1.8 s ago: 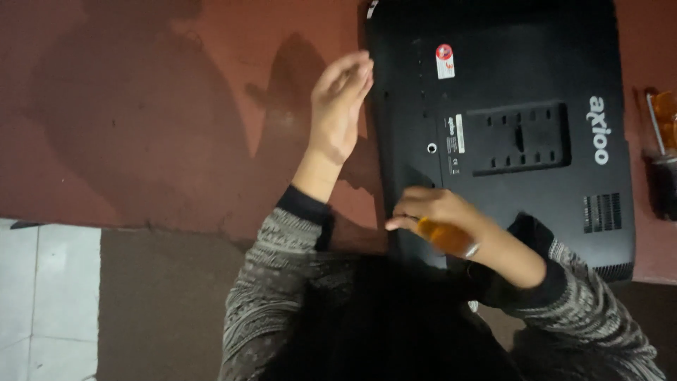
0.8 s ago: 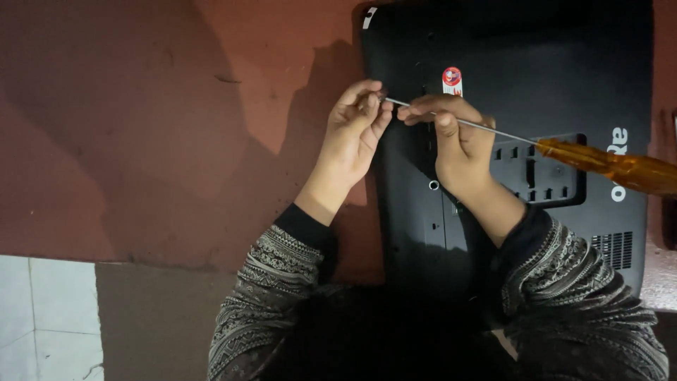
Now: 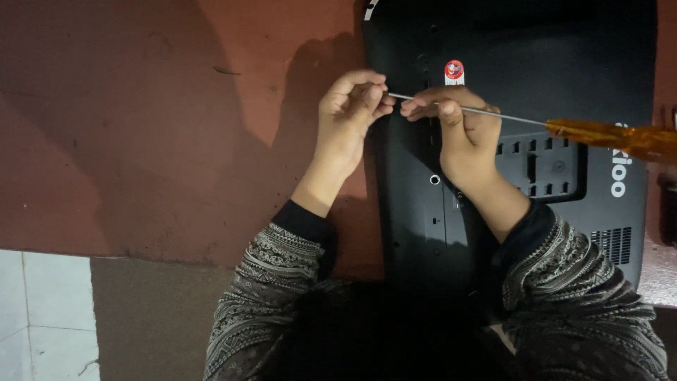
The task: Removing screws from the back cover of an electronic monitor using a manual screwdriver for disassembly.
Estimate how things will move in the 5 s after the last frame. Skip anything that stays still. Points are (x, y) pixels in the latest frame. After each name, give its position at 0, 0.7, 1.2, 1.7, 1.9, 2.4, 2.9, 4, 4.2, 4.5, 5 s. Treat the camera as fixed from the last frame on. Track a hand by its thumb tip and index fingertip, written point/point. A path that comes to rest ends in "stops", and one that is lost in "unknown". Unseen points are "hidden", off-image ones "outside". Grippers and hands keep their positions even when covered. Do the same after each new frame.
long screwdriver with orange handle: (548, 125) (548, 70) (522, 90) (477, 71) (455, 57) (435, 95) (423, 87) (431, 84) (424, 99) (422, 82) (413, 97)
left hand: (378, 86)/(381, 75) (371, 104)/(395, 92) (347, 84)/(366, 69) (347, 78)/(364, 66) (369, 93)/(383, 83) (402, 117)/(396, 101) (401, 112)/(395, 107) (402, 113)/(416, 91) (407, 112)/(404, 109) (401, 112)/(404, 97) (400, 106)/(400, 112)
right hand: (448, 96)/(417, 101) (444, 89)/(420, 104) (428, 106)/(411, 115) (405, 100)/(402, 112) (414, 104)/(392, 112) (386, 106)/(405, 113) (381, 109)/(413, 114) (391, 107)/(393, 106) (388, 109)/(405, 114) (381, 112)/(388, 111) (480, 98)/(454, 36)

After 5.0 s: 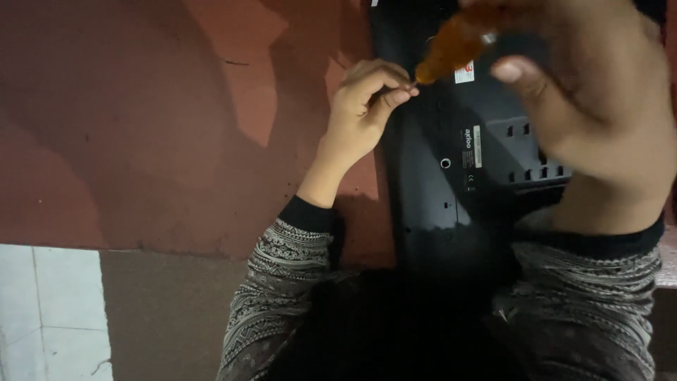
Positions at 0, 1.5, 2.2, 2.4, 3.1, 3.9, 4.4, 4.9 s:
long screwdriver with orange handle: (425, 74) (438, 68) (450, 78) (452, 83) (436, 81) (437, 82) (636, 63) (543, 257)
left hand: (410, 88)/(410, 95) (411, 98)/(420, 101) (411, 101)/(416, 91) (411, 99)/(418, 94) (413, 103)/(409, 100) (409, 100)/(413, 102) (401, 83)/(413, 65) unknown
right hand: (498, 64)/(469, 5) (542, 11)/(475, 1) (531, 62)/outside (575, 50)/(515, 2) (560, 40)/outside (428, 53)/(504, 2) (622, 86)/(560, 69) (530, 254)/(526, 234)

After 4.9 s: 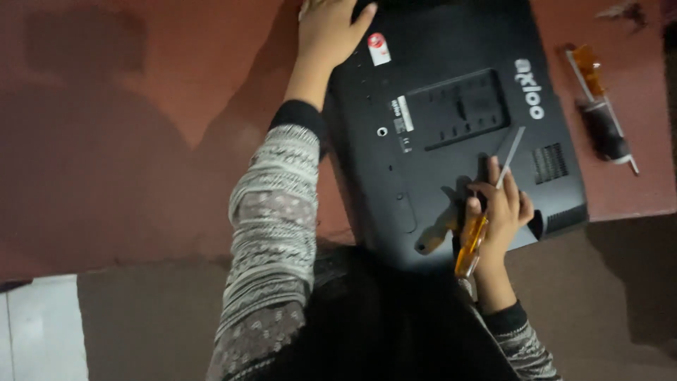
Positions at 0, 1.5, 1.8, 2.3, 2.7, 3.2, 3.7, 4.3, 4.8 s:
black Axioo monitor: (450, 114) (335, 95) (346, 102) (346, 116) (344, 129) (346, 124) (348, 131) (357, 191) (353, 61)
long screwdriver with orange handle: (489, 206) (518, 115) stops
right hand: (471, 199)/(470, 190) (537, 98)/(514, 45) (381, 81)/(396, 32) (376, 159)/(406, 106) (376, 73)/(402, 18) (361, 74)/(385, 29) (434, 251)/(449, 169) (483, 266)/(482, 247) outside

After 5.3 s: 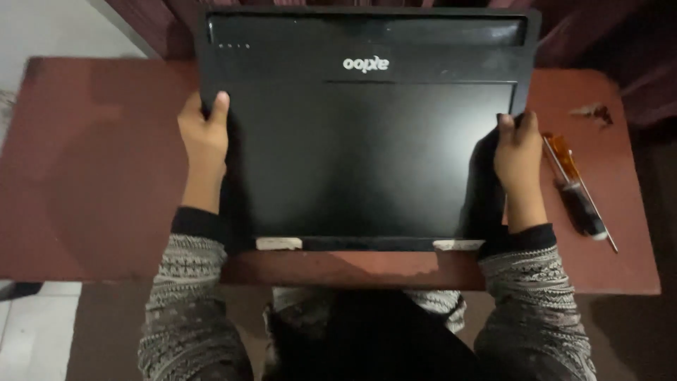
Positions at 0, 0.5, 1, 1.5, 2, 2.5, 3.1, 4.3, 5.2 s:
black Axioo monitor: (365, 135) (358, 183) (357, 171) (357, 171) (357, 171) (357, 171) (364, 171) (359, 162) (359, 166)
left hand: (226, 93)/(217, 91) (254, 136)/(230, 129) (342, 124)/(323, 88) (300, 175)/(305, 149) (342, 79)/(333, 78) (341, 74)/(336, 83) (261, 66)/(253, 93) (225, 164)/(220, 176) (328, 220)/(320, 177)
right hand: (506, 119)/(520, 110) (472, 145)/(484, 124) (340, 94)/(359, 62) (339, 96)/(355, 68) (355, 80)/(362, 81) (352, 76)/(361, 87) (416, 61)/(422, 77) (491, 160)/(488, 170) (374, 228)/(374, 186)

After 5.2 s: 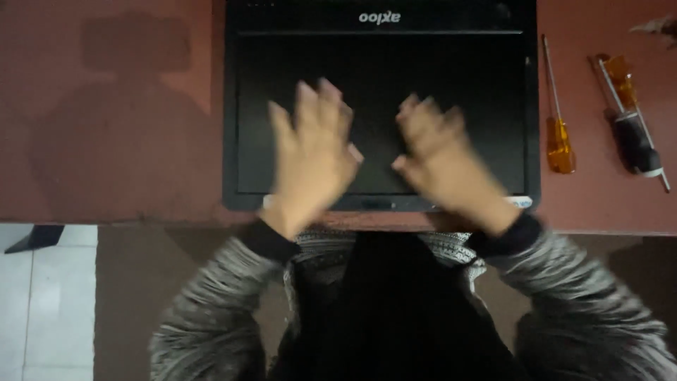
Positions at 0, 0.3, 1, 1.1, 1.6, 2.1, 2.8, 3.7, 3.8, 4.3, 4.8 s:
black Axioo monitor: (381, 95) (381, 95) (381, 95) (384, 91) (412, 6) (416, 101) (401, 80) (396, 81) (399, 80) (377, 110) (377, 110)
long screwdriver with orange handle: (556, 112) (556, 112) (556, 112) (556, 112) (556, 112) (556, 112) (556, 112) (557, 114) (555, 105) (419, 111) (287, 147)
left hand: (350, 149)/(341, 97) (269, 69)/(236, 27) (281, 17)/(273, 8) (239, 33)/(220, 23) outside (130, 128)/(128, 69) (235, 113)/(232, 90) (263, 139)/(257, 108) (264, 141)/(259, 109) (204, 151)/(199, 119) (242, 186)/(239, 165)
right hand: (401, 159)/(403, 109) (485, 61)/(530, 16) (446, 38)/outside (504, 24)/(543, 6) outside (650, 121)/(674, 65) (569, 124)/(553, 103) (561, 130)/(575, 131) (557, 118)/(574, 120) (501, 111)/(489, 93) (319, 125)/(313, 116)

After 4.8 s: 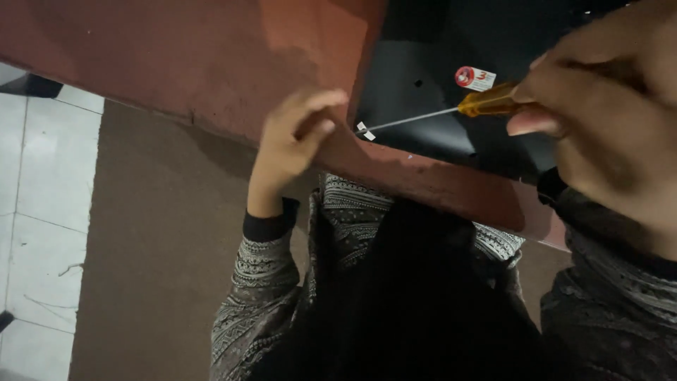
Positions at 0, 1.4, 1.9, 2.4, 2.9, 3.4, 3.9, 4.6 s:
long screwdriver with orange handle: (462, 108) (406, 102) (397, 132) (411, 106) (391, 128) (391, 140) (400, 114) (397, 105)
left hand: (332, 123)/(342, 97) (377, 113)/(376, 126) (387, 127)/(366, 132) (377, 126)/(368, 121) (376, 135)/(358, 121) (371, 132)/(356, 131) (357, 130)/(366, 122) (371, 145)/(359, 116)
right hand: (515, 92)/(521, 78) (468, 90)/(430, 57) (388, 110)/(379, 103) (391, 111)/(376, 100) (368, 128)/(363, 130) (361, 141)/(361, 133) (379, 128)/(368, 116) (373, 127)/(359, 118)

